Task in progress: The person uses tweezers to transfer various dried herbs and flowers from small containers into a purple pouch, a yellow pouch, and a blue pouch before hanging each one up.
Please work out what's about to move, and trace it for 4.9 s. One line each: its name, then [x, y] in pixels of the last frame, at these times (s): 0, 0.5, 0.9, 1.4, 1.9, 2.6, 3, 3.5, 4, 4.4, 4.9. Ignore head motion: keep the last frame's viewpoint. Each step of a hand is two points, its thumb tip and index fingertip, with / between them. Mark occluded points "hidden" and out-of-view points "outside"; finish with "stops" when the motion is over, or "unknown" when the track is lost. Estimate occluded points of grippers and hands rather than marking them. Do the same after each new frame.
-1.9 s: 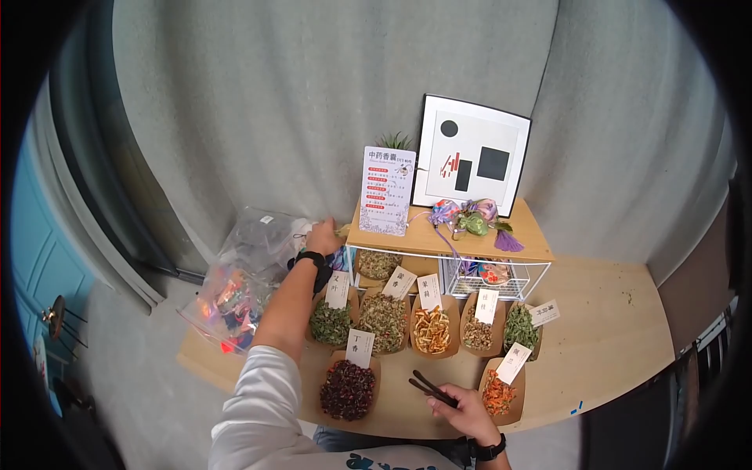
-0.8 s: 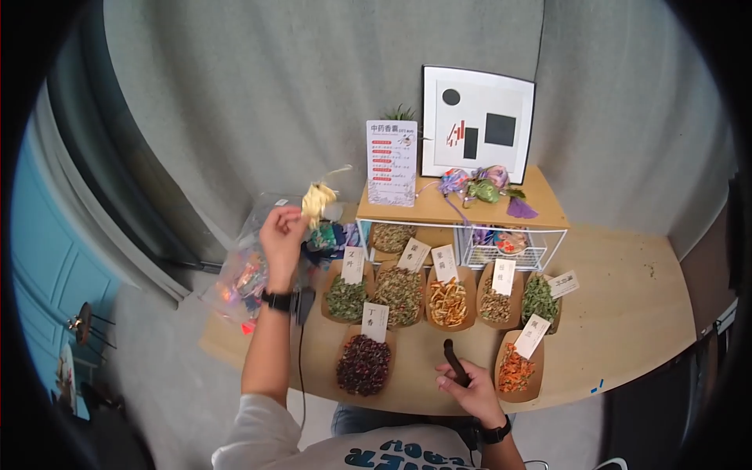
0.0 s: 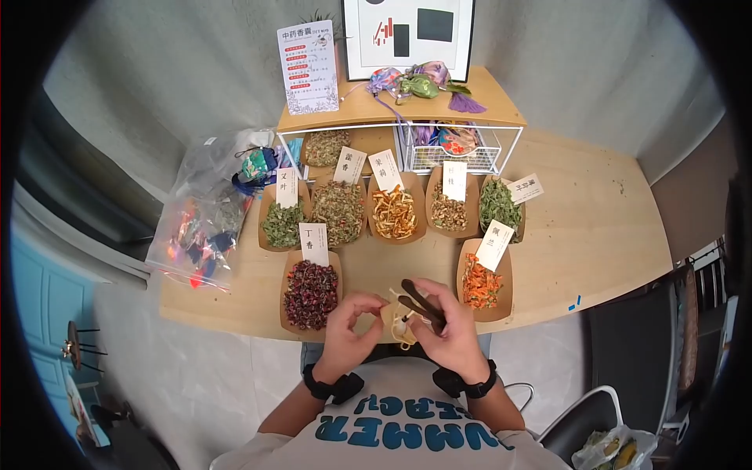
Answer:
dark wooden tweezers: [424, 305] [392, 308] [437, 277] [426, 283] [416, 299] [422, 283] [422, 282] [505, 292] [517, 295] [506, 293] [498, 285]
yellow tasseled pouch: [401, 322] [390, 312] [400, 301] [392, 309] [387, 319] [414, 317] [408, 308] [413, 299] [422, 295] [421, 291] [428, 290]
left hand: [385, 326]/[378, 303] [376, 315]/[368, 293] [326, 285]/[322, 278] [401, 337]/[382, 269] [402, 327]/[388, 281] [419, 345]/[400, 271] [425, 321]/[409, 277] [427, 312]/[424, 281] [433, 307]/[433, 276] [428, 301]/[431, 275] [438, 305]/[435, 273]
right hand: [410, 320]/[415, 282] [398, 321]/[393, 275] [412, 301]/[427, 255] [402, 306]/[414, 259] [392, 321]/[399, 271] [429, 311]/[437, 266] [419, 307]/[433, 269] [512, 306]/[518, 296] [522, 305]/[528, 300] [513, 302]/[519, 297] [507, 296]/[512, 287]

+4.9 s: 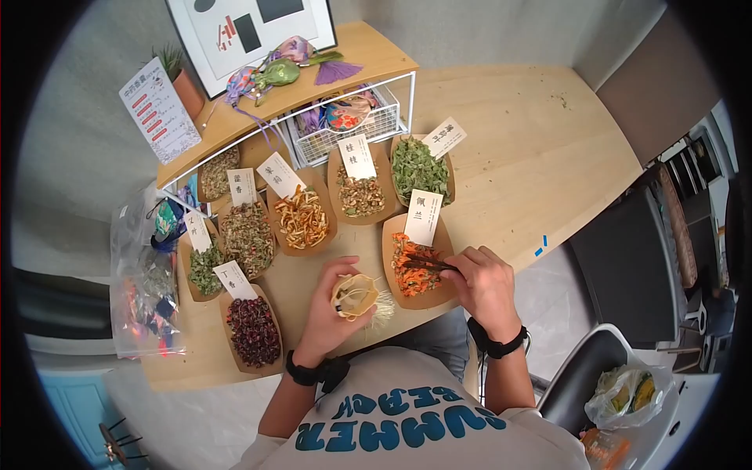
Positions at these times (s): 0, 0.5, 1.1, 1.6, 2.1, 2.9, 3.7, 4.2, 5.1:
dark wooden tweezers: [435, 264] [457, 262] [459, 252] [434, 256] [452, 252] [458, 278] [458, 276] [448, 276] [439, 280]
yellow tasseled pouch: [355, 296] [379, 282] [367, 280] [377, 287] [377, 283] [393, 304] [387, 306] [385, 307] [391, 280]
left hand: [372, 309]/[356, 275] [391, 294]/[376, 262] [384, 289]/[370, 259] [394, 300]/[387, 273] [395, 298]/[388, 269] [402, 321]/[400, 293] [398, 321]/[403, 292] [398, 322]/[400, 291] [405, 292]/[393, 255]
right hand: [450, 273]/[452, 263] [466, 271]/[474, 267] [468, 264]/[476, 255] [449, 265]/[451, 258] [460, 262]/[466, 255] [473, 288]/[474, 277] [469, 285]/[474, 275] [462, 285]/[466, 276] [471, 289]/[469, 275]

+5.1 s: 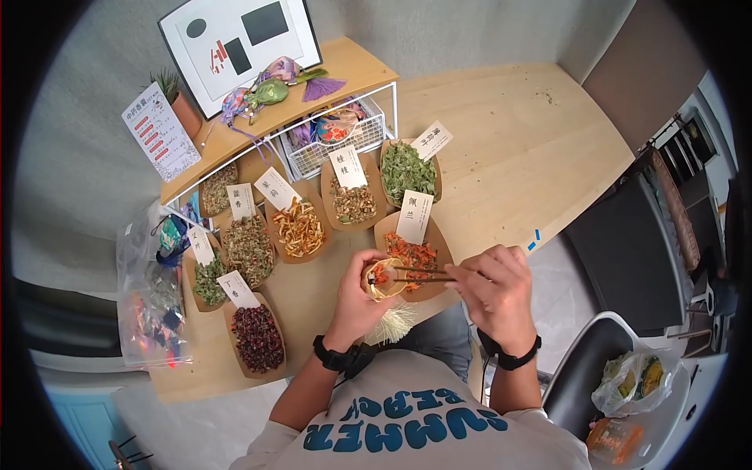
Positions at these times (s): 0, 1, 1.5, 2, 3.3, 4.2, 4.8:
dark wooden tweezers: [427, 275] [444, 261] [451, 259] [441, 265] [425, 251] [437, 283] [444, 273]
yellow tasseled pouch: [384, 280] [364, 288] [377, 275] [383, 277] [374, 286] stops
left hand: [399, 291]/[384, 256] [387, 293]/[373, 265] [396, 284]/[377, 252] [402, 284]/[384, 252] [389, 298]/[382, 272] stops
right hand: [458, 282]/[454, 268] [459, 273]/[461, 266] [462, 268]/[469, 262] [453, 280]/[459, 267] [439, 261]/[438, 250] [455, 287]/[454, 275] [456, 284]/[460, 275]

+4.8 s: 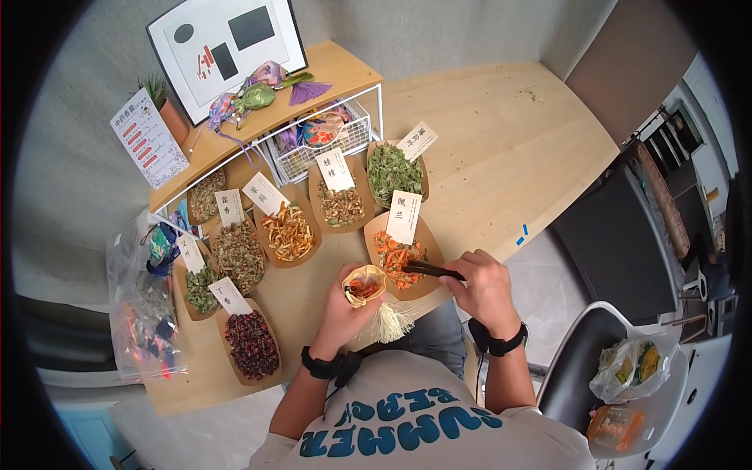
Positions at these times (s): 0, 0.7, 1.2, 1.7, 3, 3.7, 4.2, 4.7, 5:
dark wooden tweezers: [435, 270] [429, 260] [420, 247] [426, 248] [432, 260] [419, 235] [417, 246] [427, 253] [419, 253]
left hand: [381, 296]/[374, 272] [382, 296]/[375, 272] [385, 296]/[375, 273] [383, 295]/[371, 270] [377, 283]/[358, 263] [374, 284]/[359, 265] [385, 290]/[374, 268] stops
right hand: [447, 280]/[451, 271] [444, 270]/[443, 257] [437, 255]/[435, 244] [442, 256]/[444, 248] [449, 271]/[450, 262] [435, 249]/[434, 236] [431, 255]/[431, 247] [443, 263]/[441, 251] [438, 264]/[432, 249]

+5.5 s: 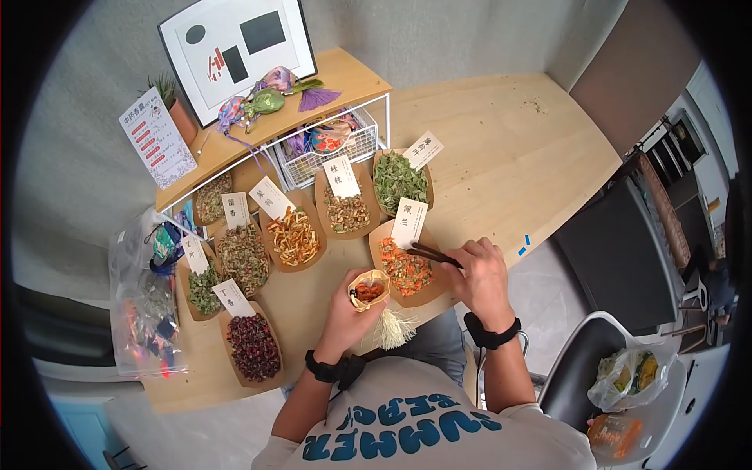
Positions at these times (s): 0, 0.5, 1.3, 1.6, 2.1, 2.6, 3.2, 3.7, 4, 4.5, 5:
dark wooden tweezers: [436, 255] [421, 264] [430, 255] [417, 258] [417, 260] [417, 261] [423, 269] [404, 267] [327, 287] [328, 272] [340, 277]
yellow tasseled pouch: [369, 290] [370, 291] [372, 284] [372, 291] [372, 291] [371, 291] [374, 283] [335, 300] [305, 317] [311, 308] [307, 305]
left hand: [387, 299]/[378, 278] [387, 298]/[378, 278] [383, 290]/[372, 266] [387, 300]/[377, 275] [388, 300]/[379, 275] [388, 301]/[380, 276] [385, 289]/[371, 265] [350, 309]/[329, 276] [312, 342]/[293, 288] [278, 329]/[270, 312] [277, 330]/[266, 322]
right hand: [450, 266]/[451, 257] [433, 276]/[435, 266] [447, 267]/[447, 258] [432, 267]/[431, 255] [430, 271]/[431, 260] [431, 272]/[431, 263] [445, 279]/[446, 267] [407, 292]/[409, 254] [318, 323]/[304, 294] [306, 309]/[318, 297] [312, 305]/[327, 295]

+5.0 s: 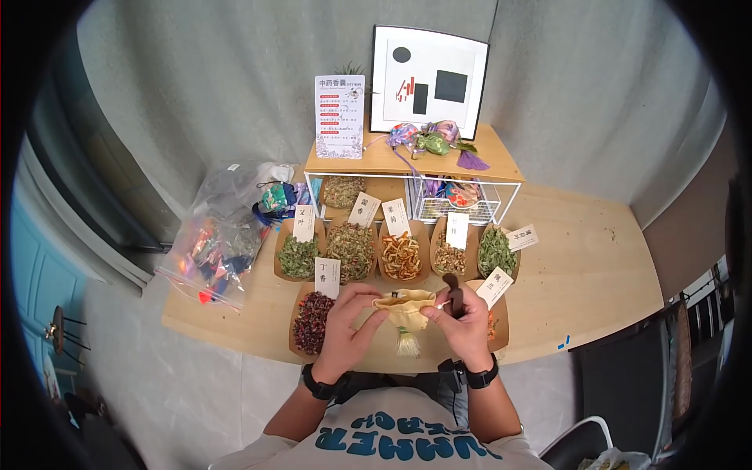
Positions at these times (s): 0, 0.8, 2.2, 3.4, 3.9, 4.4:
dark wooden tweezers: [455, 296] [464, 143] [409, 292] [433, 306] [432, 311] [411, 341]
yellow tasseled pouch: [407, 309] [403, 224] [375, 137] stops
blue and teal pouch: [275, 200] [275, 200] [284, 199] [407, 319] [404, 323] [396, 318]
left hand: [385, 314]/[381, 303] [336, 318]/[335, 292] [277, 200]/[278, 192] [395, 327]/[391, 328] [394, 328]/[388, 333] [380, 320]/[375, 326]
right hand: [422, 308]/[438, 306] [445, 168]/[452, 178] [409, 302]/[403, 300] [431, 317]/[433, 311] [423, 324]/[429, 301] [416, 343]/[420, 338]

